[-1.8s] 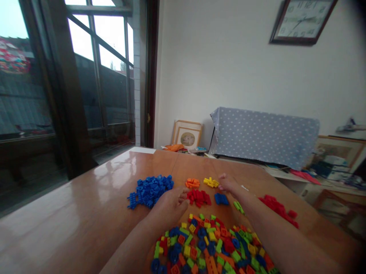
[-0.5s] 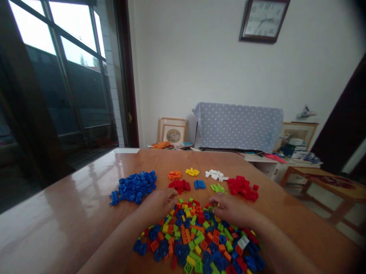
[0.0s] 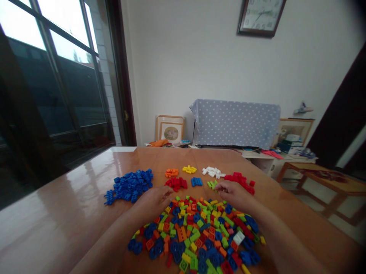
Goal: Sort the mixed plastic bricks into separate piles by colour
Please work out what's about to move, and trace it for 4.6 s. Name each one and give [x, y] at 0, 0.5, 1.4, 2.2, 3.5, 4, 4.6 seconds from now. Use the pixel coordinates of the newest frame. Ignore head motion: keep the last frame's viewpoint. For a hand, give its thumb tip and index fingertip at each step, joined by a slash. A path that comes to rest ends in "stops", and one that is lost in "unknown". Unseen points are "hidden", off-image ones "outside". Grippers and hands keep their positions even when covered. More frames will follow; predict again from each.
small yellow brick: hidden hidden [218, 203] [214, 195] [207, 194] [205, 179] [192, 163]
left hand: [173, 198]/[175, 197] [173, 199]/[175, 197] [173, 199]/[175, 198] [172, 198]/[174, 200] [172, 199]/[175, 197] [167, 196]/[170, 197] [161, 194]/[162, 197]
right hand: [220, 194]/[215, 193] [223, 207]/[217, 205] [225, 206]/[222, 205] [216, 200]/[218, 200] [205, 200]/[211, 202] [204, 184]/[209, 187] [190, 167]/[192, 165]

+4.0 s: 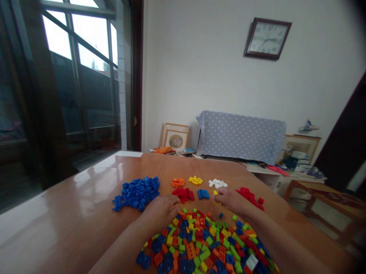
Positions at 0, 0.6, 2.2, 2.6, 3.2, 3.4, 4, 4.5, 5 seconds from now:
small yellow brick: [216, 193] [200, 174] hidden hidden [203, 183] stops
left hand: [179, 208]/[181, 209] [172, 205]/[173, 207] [171, 205]/[173, 206] [171, 204]/[173, 206] [172, 205]/[175, 206] [173, 206]/[175, 207] stops
right hand: [214, 197]/[220, 201] [198, 177]/[200, 176] unknown

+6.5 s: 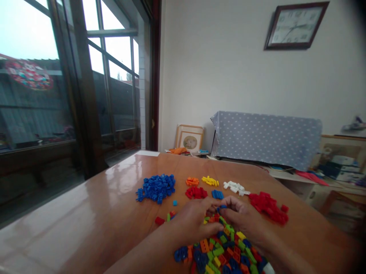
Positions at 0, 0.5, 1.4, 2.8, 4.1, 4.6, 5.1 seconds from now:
small dark blue brick: [222, 207] [229, 200] hidden hidden hidden hidden hidden
thin yellow brick: hidden hidden hidden hidden [207, 221] [202, 207] [202, 210]
left hand: [220, 227]/[222, 205] [190, 194]/[191, 189] [225, 225]/[228, 213] [194, 203]/[198, 204] [206, 225]/[209, 221] [202, 210]/[206, 202] [203, 216]/[206, 214]
right hand: [221, 209]/[223, 212] [227, 203]/[226, 204] [220, 212]/[220, 223] [233, 207]/[234, 213] [225, 229]/[224, 233] [226, 221]/[225, 225] [229, 217]/[227, 220]

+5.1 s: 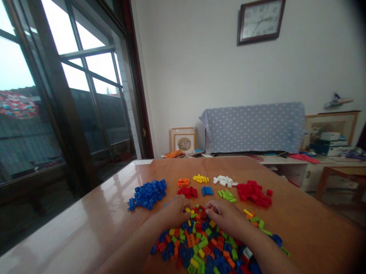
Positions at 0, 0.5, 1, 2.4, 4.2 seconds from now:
thin yellow brick: [188, 209] [191, 207] [195, 182] hidden [198, 179]
left hand: [188, 215]/[192, 212] [191, 210]/[193, 211] [195, 185]/[195, 184] unknown
right hand: [209, 211]/[208, 215] [211, 208]/[210, 212] [219, 192]/[217, 197] [225, 185]/[222, 191] [225, 185]/[223, 190]

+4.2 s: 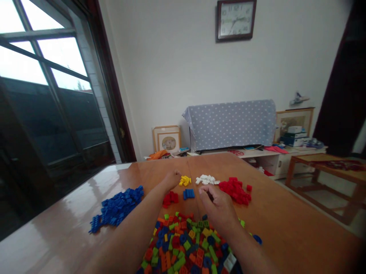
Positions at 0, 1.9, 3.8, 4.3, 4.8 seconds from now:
small orange brick: hidden [151, 229] [155, 191] stops
right hand: [203, 191]/[200, 197] [187, 222]/[182, 220] [193, 207]/[188, 207] stops

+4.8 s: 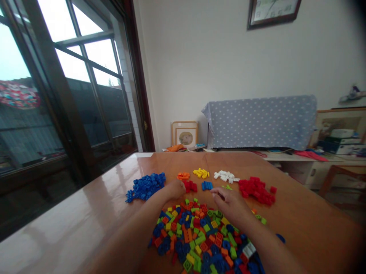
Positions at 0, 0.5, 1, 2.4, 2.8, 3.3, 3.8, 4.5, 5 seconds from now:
small orange brick: hidden hidden [196, 202] [178, 176] [180, 176] [180, 176] hidden hidden hidden
small orange brick: hidden hidden hidden hidden hidden [203, 204] [189, 180] [180, 177] [179, 178]
left hand: [187, 192]/[184, 198] [189, 200]/[193, 201] [194, 207]/[197, 209] [179, 181]/[178, 185] [193, 193]/[197, 193] [201, 205]/[202, 209] [188, 183]/[190, 183] [178, 180]/[178, 184] [168, 185]/[167, 189]

